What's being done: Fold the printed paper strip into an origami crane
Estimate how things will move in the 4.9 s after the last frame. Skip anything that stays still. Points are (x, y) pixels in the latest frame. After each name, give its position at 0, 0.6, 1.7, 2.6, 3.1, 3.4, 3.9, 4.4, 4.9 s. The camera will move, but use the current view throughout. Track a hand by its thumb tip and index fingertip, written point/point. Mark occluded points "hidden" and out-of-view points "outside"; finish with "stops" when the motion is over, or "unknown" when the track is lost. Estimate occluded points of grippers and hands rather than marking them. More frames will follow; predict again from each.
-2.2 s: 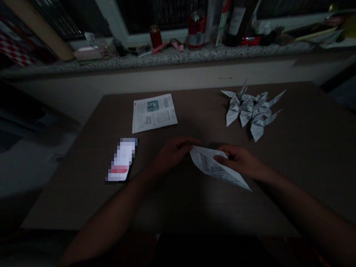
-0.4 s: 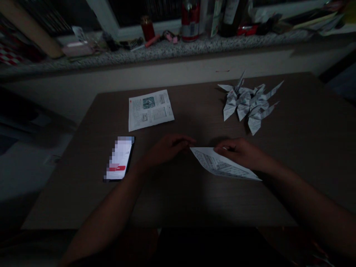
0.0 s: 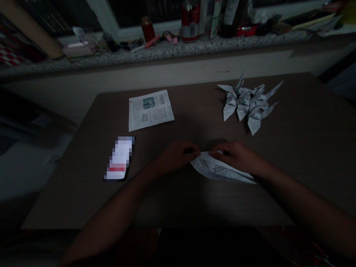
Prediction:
partly folded printed origami paper: (217, 168) (213, 166) (204, 170) (202, 146) (206, 142) (208, 146) (205, 155) stops
left hand: (200, 154)/(201, 154) (198, 154)/(200, 155) (199, 155)/(202, 154) (193, 142)/(188, 144) (198, 147)/(193, 150) (194, 142)/(185, 148) (196, 147)/(197, 145) (195, 150)/(196, 149) (189, 152)/(198, 150)
right hand: (210, 154)/(210, 160) (210, 153)/(213, 161) (212, 158)/(214, 163) (211, 145)/(211, 148) (212, 144)/(208, 135) (215, 143)/(207, 136) (210, 147)/(202, 144) (209, 147)/(209, 148) (213, 155)/(205, 150)

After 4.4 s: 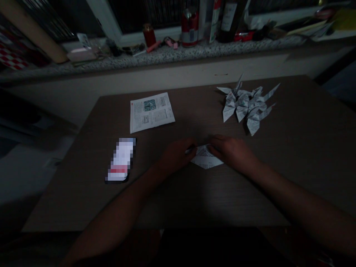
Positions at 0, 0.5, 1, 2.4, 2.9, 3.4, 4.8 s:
left hand: (196, 151)/(197, 150) (190, 153)/(199, 151) (192, 154)/(198, 151) (197, 161)/(201, 155) (199, 160)/(202, 154) (198, 149)/(199, 148) (204, 151)/(202, 153)
right hand: (209, 148)/(210, 149) (214, 155)/(205, 150) (216, 152)/(208, 149) (220, 153)/(211, 149) (214, 151)/(211, 150) (212, 151)/(208, 147) (212, 146)/(210, 143)

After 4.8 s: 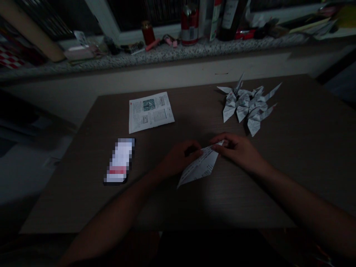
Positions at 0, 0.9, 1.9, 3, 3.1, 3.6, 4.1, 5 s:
partly folded printed origami paper: (201, 164) (201, 163) (201, 163) (200, 167) (201, 167) (201, 159) (205, 156) (212, 159)
left hand: (204, 152)/(202, 154) (203, 151)/(200, 153) (204, 152)/(200, 154) (206, 153)/(202, 155) (205, 153)/(202, 156) (201, 148)/(199, 150) (198, 147)/(195, 151) (197, 154)/(197, 155)
right hand: (212, 147)/(210, 144) (214, 143)/(210, 144) (212, 142)/(209, 151) (207, 149)/(207, 153) (208, 148)/(208, 155) (216, 138)/(209, 147) (214, 145)/(212, 148) (215, 150)/(216, 155)

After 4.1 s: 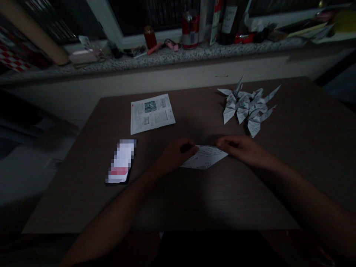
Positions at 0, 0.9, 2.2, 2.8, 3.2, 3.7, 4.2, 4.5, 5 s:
partly folded printed origami paper: (205, 156) (212, 160) (213, 154) (213, 154) (211, 154) (210, 154) (208, 154) (207, 155) (204, 155)
left hand: (199, 148)/(196, 152) (198, 155)/(198, 155) (193, 148)/(193, 151) (206, 166)/(213, 155) (209, 175)/(211, 157) (210, 179)/(209, 155) (207, 177)/(208, 156) (201, 170)/(202, 155) (189, 154)/(190, 151)
right hand: (215, 146)/(212, 149) (216, 151)/(217, 156) (217, 146)/(217, 150) (214, 146)/(212, 144) (210, 158)/(203, 140) (210, 159)/(203, 140) (209, 160)/(202, 142) (209, 160)/(202, 142) (210, 161)/(199, 148)

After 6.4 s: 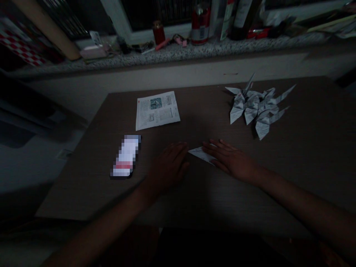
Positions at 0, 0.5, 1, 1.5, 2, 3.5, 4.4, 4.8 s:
partly folded printed origami paper: (206, 154) (209, 155) (211, 154) (216, 153) (207, 148) stops
left hand: (187, 163)/(190, 148) (205, 177)/(210, 159) (203, 175)/(210, 158) (204, 175)/(210, 158) (200, 164)/(203, 154) (206, 160)/(208, 154) (206, 155)/(206, 154) (204, 152)/(203, 152)
right hand: (212, 161)/(201, 148) (212, 160)/(205, 143) (213, 161)/(208, 141) (232, 160)/(229, 138) (219, 158)/(211, 151) (214, 156)/(209, 156) (212, 155)/(209, 153) (213, 153)/(210, 152)

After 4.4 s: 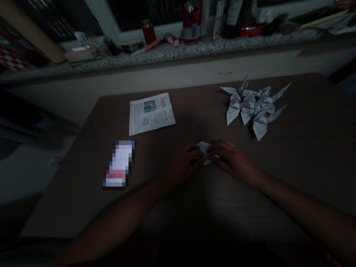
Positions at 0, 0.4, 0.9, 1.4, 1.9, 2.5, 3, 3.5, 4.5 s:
left hand: (204, 159)/(204, 158) (202, 156)/(200, 156) (200, 159)/(202, 156) (200, 166)/(204, 158) (199, 167)/(205, 159) (197, 167)/(204, 158) (197, 167)/(203, 157) (186, 168)/(196, 160) (184, 165)/(191, 157)
right hand: (211, 159)/(207, 157) (211, 157)/(207, 156) (212, 160)/(207, 159) (213, 160)/(207, 158) (214, 161)/(206, 158) (213, 168)/(205, 158) (214, 168)/(205, 159) (217, 166)/(206, 158) (224, 167)/(211, 160)

